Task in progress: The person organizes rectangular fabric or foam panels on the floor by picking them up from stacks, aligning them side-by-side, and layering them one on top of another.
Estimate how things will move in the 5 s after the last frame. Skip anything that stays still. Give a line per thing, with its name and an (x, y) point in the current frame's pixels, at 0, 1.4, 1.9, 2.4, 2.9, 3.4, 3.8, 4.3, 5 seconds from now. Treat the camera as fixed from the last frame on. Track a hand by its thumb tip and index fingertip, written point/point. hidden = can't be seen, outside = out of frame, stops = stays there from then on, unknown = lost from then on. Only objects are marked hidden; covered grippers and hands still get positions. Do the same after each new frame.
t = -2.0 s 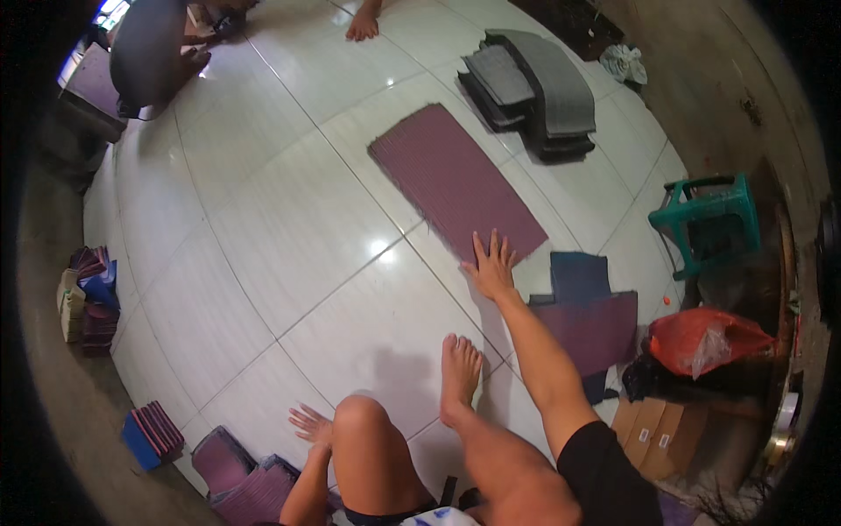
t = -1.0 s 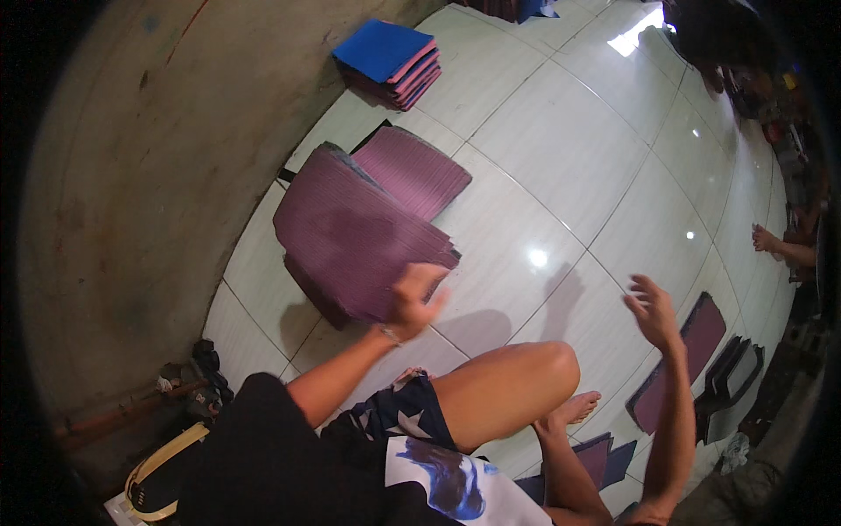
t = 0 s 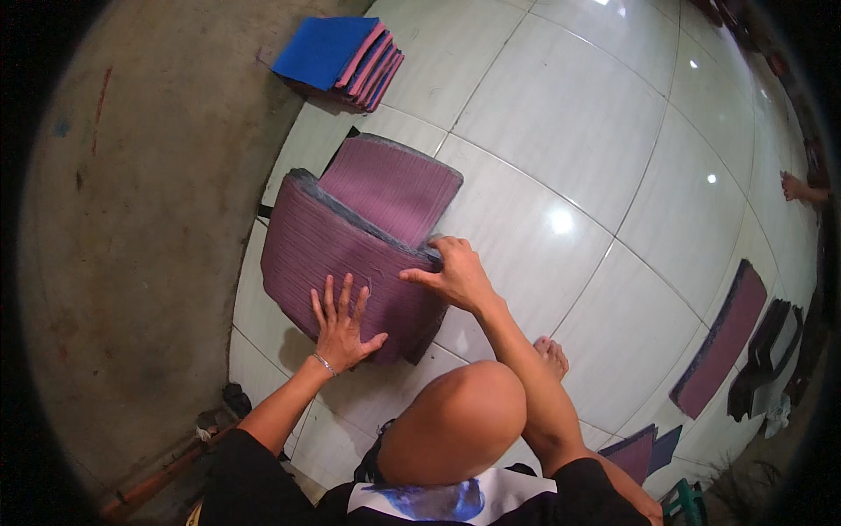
stack of maroon ribbed fabric panels: (352, 274) (358, 265) (355, 270) (317, 260) (432, 207) (593, 316) (593, 331) (601, 343) (597, 340)
right hand: (405, 279)/(434, 251) (428, 314)/(436, 291) (414, 295)/(416, 280) (312, 297)/(314, 263) (558, 346)/(565, 283) (622, 399)/(623, 390) (619, 406)/(618, 399) (621, 409)/(616, 411) (660, 393)/(635, 389)

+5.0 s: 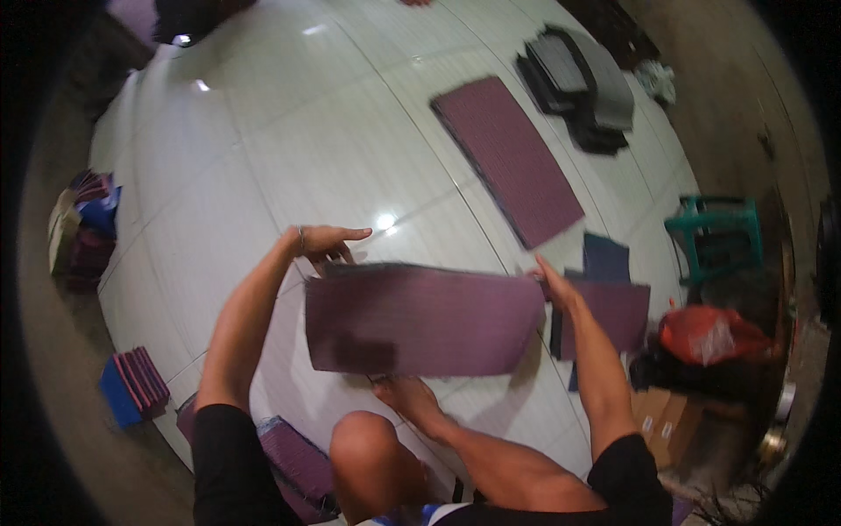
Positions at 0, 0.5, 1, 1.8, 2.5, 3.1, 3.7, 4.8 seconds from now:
stack of maroon ribbed fabric panels: (423, 320) (432, 320) (436, 328) (403, 306) (406, 312) (400, 269) (416, 233) (442, 200)
left hand: (369, 232)/(350, 267) (371, 300)/(360, 270) (350, 300)/(352, 280) (310, 324)/(291, 299) (307, 311)/(293, 285) (305, 194)/(307, 172) (381, 270)/(361, 279) (370, 312)/(365, 312)
right hand: (538, 255)/(522, 277) (506, 303)/(520, 283) (519, 325)/(523, 296) (506, 324)/(504, 292) (503, 333)/(506, 301) (479, 303)/(479, 273) (472, 281)/(474, 268) (502, 248)/(512, 238)

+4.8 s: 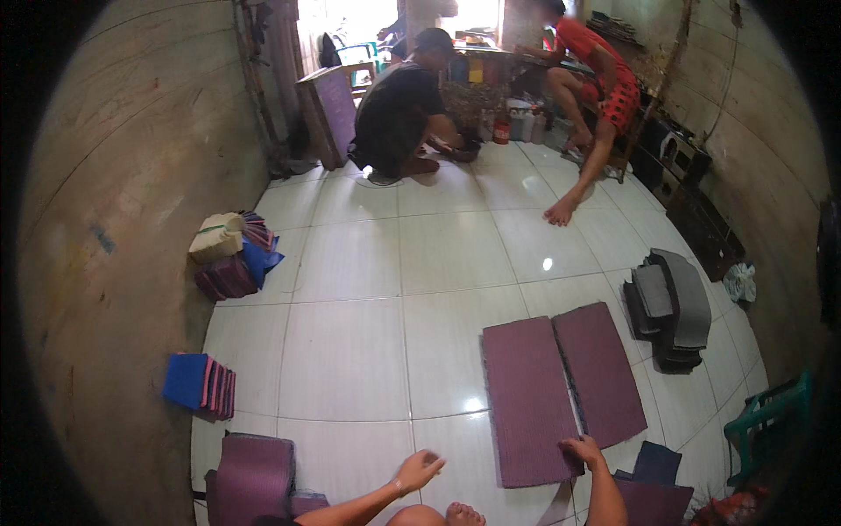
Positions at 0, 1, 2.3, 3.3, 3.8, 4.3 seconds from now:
stack of maroon ribbed fabric panels: (254, 480) (254, 480) (254, 480) (262, 500) stops
left hand: (443, 460)/(437, 460) (296, 509)/(257, 489) (292, 510)/(255, 483) outside outside outside
right hand: (563, 444)/(573, 439) (526, 513)/(535, 504) (366, 485)/(368, 471) (278, 460)/(285, 467) (275, 443)/(275, 446) (278, 449)/(286, 450)

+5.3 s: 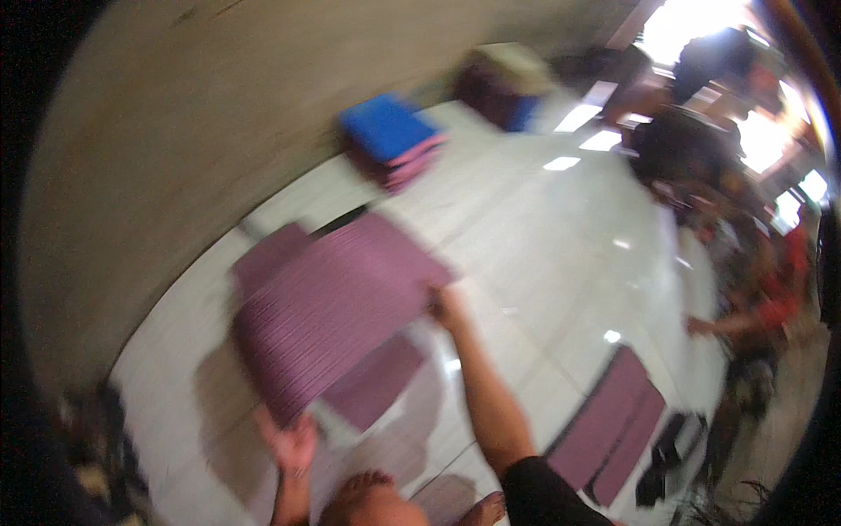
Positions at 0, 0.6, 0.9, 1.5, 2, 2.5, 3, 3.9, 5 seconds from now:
stack of maroon ribbed fabric panels: (335, 309) (322, 317) (323, 312) (323, 318) (445, 311) (556, 307) (529, 327) (520, 334) (496, 385)
left hand: (258, 410)/(276, 395) (228, 395)/(243, 387) (219, 383)/(235, 377) (239, 362)/(249, 364) (228, 355)/(219, 322) (464, 336)/(454, 315) (451, 330)/(440, 310) (433, 309)/(413, 288) (541, 332)/(551, 318)
right hand: (428, 281)/(420, 278) (441, 234)/(416, 261) (393, 211)/(402, 234) (386, 271)/(396, 261) (607, 348)/(609, 302) (576, 401)/(595, 390) (554, 392)/(566, 386) (565, 387)/(579, 380) (453, 456)/(434, 455)

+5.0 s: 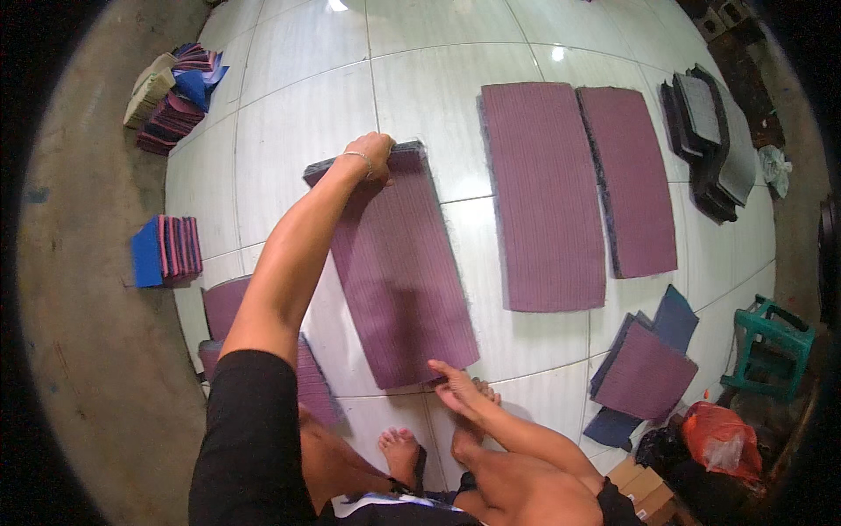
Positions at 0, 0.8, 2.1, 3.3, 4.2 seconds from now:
stack of maroon ribbed fabric panels: (398, 270) (397, 261) (411, 297) (419, 236) (432, 208)
left hand: (383, 182)/(387, 153) (343, 223)/(310, 198) (338, 307)/(330, 305) (391, 347)/(406, 346) (411, 311)/(409, 305)
right hand: (432, 360)/(428, 362) (436, 353)/(434, 350) (495, 310)/(514, 297) (438, 345)/(444, 341) (484, 305)/(492, 303)

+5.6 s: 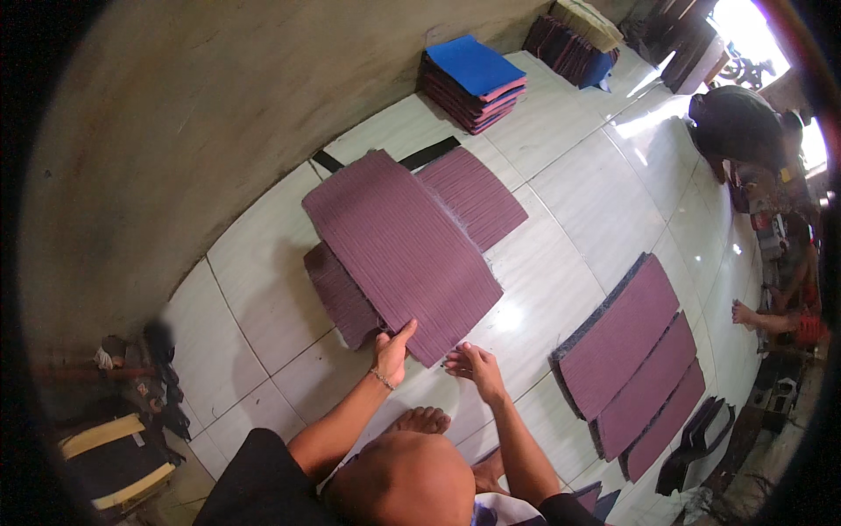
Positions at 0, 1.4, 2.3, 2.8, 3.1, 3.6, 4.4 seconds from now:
stack of maroon ribbed fabric panels: (401, 254) (400, 254) (412, 254) (413, 258) (413, 253) (511, 280) (567, 273)
left hand: (415, 323)/(413, 320) (272, 177)/(277, 172) (353, 161)/(346, 167) (355, 176)/(350, 171) (355, 164)/(343, 156) (353, 239)/(331, 227) (506, 315)/(494, 327)
right hand: (469, 343)/(457, 347) (434, 317)/(437, 309) (438, 314)/(442, 307) (436, 318)/(440, 309) (437, 311)/(437, 311) (572, 327)/(572, 313) (609, 228)/(615, 219)

